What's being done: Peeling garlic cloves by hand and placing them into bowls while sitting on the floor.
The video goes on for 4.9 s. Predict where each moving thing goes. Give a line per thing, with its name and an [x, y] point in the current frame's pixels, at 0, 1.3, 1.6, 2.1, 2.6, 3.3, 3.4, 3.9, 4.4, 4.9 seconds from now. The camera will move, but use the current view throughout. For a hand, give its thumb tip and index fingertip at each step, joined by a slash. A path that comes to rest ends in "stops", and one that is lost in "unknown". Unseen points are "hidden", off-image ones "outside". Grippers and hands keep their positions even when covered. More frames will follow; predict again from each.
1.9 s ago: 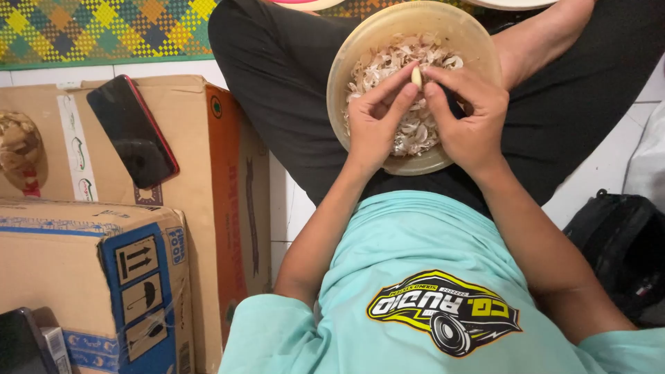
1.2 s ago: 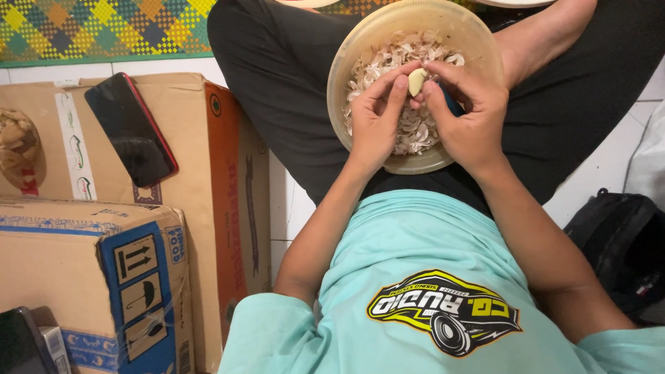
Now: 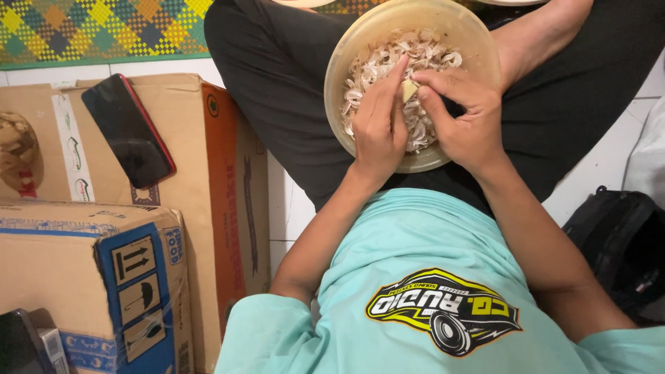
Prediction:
large pale yellow garlic clove: [408, 90] [411, 80] [411, 75] [418, 72] [415, 76] [411, 78] [410, 78] [409, 77] [403, 73] [409, 80]
small knife with dark teal handle: [452, 106] [441, 106] [444, 105] [450, 103] [445, 103] [438, 100] [437, 100] [446, 106] [452, 102] [442, 104]
left hand: [400, 90]/[404, 62] [401, 82]/[405, 73] [404, 84]/[409, 63] [414, 86]/[416, 69] [410, 88]/[412, 75] [404, 84]/[407, 79] [403, 84]/[406, 78] [403, 83]/[409, 80] [393, 76]/[405, 61] [395, 79]/[409, 62]
right hand: [419, 86]/[415, 74] [433, 80]/[424, 75] [434, 80]/[432, 54] [423, 83]/[426, 62] [417, 84]/[421, 70] [414, 87]/[417, 76] [413, 87]/[417, 76] [411, 84]/[412, 68] [432, 77]/[429, 51] [414, 89]/[417, 58]

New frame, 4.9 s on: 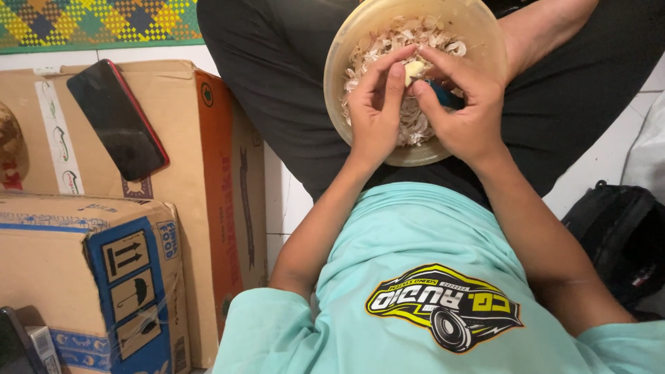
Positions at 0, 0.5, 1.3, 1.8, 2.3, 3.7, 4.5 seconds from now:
large pale yellow garlic clove: [414, 71] [410, 69] [417, 75] [428, 71] [405, 71] [398, 68] [417, 73]
small knife with dark teal handle: [447, 96] [458, 95] [456, 98] [463, 90] [464, 85] [462, 88] [455, 94]
left hand: [399, 69]/[414, 51] [398, 69]/[401, 47] [422, 85]/[409, 57] [422, 84]/[420, 73] [391, 84]/[389, 65] [386, 71]/[382, 53] [405, 72]/[415, 66]
right hand: [418, 80]/[422, 48] [426, 74]/[429, 50] [430, 78]/[425, 63] [440, 61]/[429, 55] [438, 62]/[433, 78] [424, 70]/[424, 66] [431, 72]/[427, 57]

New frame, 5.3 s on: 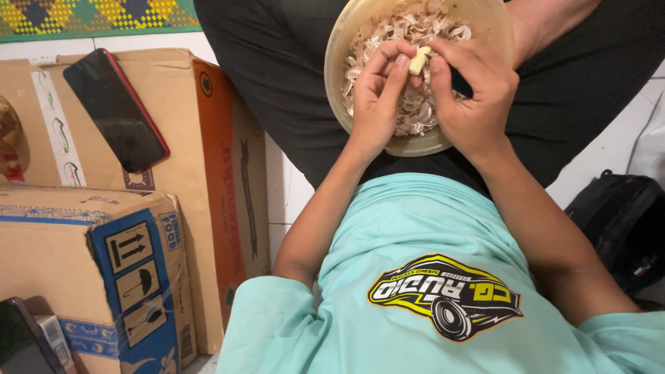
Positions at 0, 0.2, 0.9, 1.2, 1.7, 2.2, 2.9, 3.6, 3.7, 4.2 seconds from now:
left hand: [405, 59]/[416, 57] [406, 61]/[415, 57] [414, 69]/[415, 60] [424, 73]/[400, 68] [425, 74]/[402, 75] [422, 72]/[400, 69] [424, 75]/[409, 72] [409, 65]/[400, 67] [409, 65]/[400, 67] [410, 65]/[407, 66]
right hand: [436, 55]/[430, 43] [434, 56]/[430, 40] [437, 52]/[427, 41] [437, 56]/[428, 44] [436, 51]/[425, 50] [452, 48]/[437, 46] [442, 43]/[433, 40] [425, 60]/[424, 48] [425, 58]/[423, 50] [438, 48]/[431, 51]

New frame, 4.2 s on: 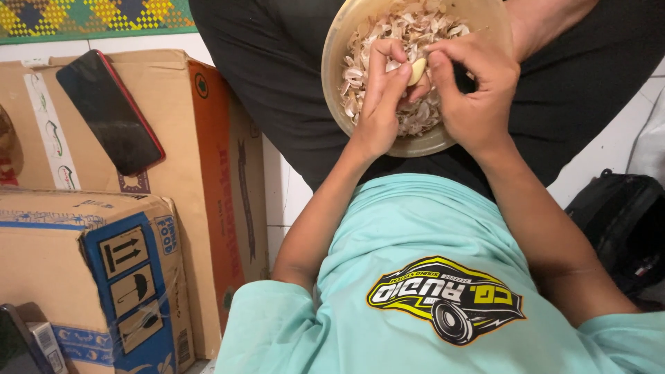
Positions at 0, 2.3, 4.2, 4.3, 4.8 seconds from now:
small knife with dark teal handle: [463, 79] [498, 95] [475, 98] [484, 96] [470, 89]
left hand: [407, 66]/[404, 67] outside unknown
right hand: [436, 49]/[428, 52] [479, 65]/[501, 27] [463, 62]/[460, 30] [474, 66]/[480, 28] [449, 63]/[452, 42]

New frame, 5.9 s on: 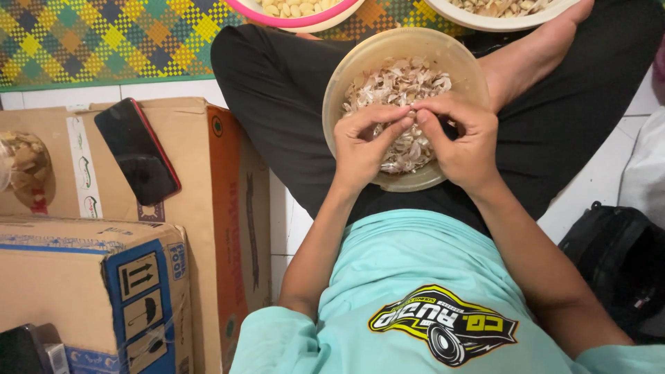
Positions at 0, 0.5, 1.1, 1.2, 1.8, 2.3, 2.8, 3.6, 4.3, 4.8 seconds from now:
left hand: [416, 122]/[409, 108] [413, 116]/[406, 102] [412, 117]/[407, 100] [413, 115]/[403, 94] [406, 118]/[409, 101] [412, 122]/[409, 97] [404, 117]/[397, 94] [409, 122]/[403, 104] [407, 116]/[397, 85] [415, 118]/[403, 90]
right hand: [417, 109]/[409, 105] [422, 110]/[413, 101] [420, 106]/[411, 105] [421, 105]/[412, 104] [417, 109]/[409, 107] [422, 102]/[414, 101] [419, 110]/[424, 85] [413, 109]/[408, 104] [419, 105]/[414, 103] [414, 105]/[409, 107]

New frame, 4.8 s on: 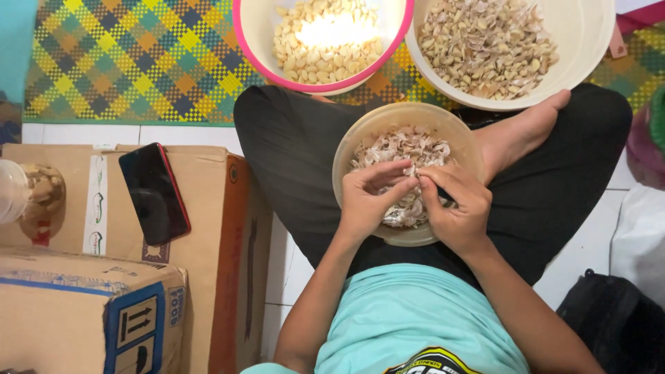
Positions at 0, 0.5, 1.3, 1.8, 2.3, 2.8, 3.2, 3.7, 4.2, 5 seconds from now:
left hand: [420, 183]/[409, 158] [421, 185]/[415, 159] [405, 173]/[403, 151] [403, 174]/[399, 149] [410, 174]/[402, 149] [409, 176]/[402, 153] [411, 174]/[404, 153] [415, 180]/[412, 163] [411, 174]/[400, 151] [410, 173]/[397, 146]
right hand: [420, 173]/[415, 174] [433, 166]/[426, 166] [428, 173]/[429, 156] [411, 175]/[411, 167] [416, 168]/[413, 167] [417, 172]/[415, 167] [427, 166]/[421, 162] [419, 170]/[414, 164] [419, 172]/[418, 161] [415, 168]/[408, 165]

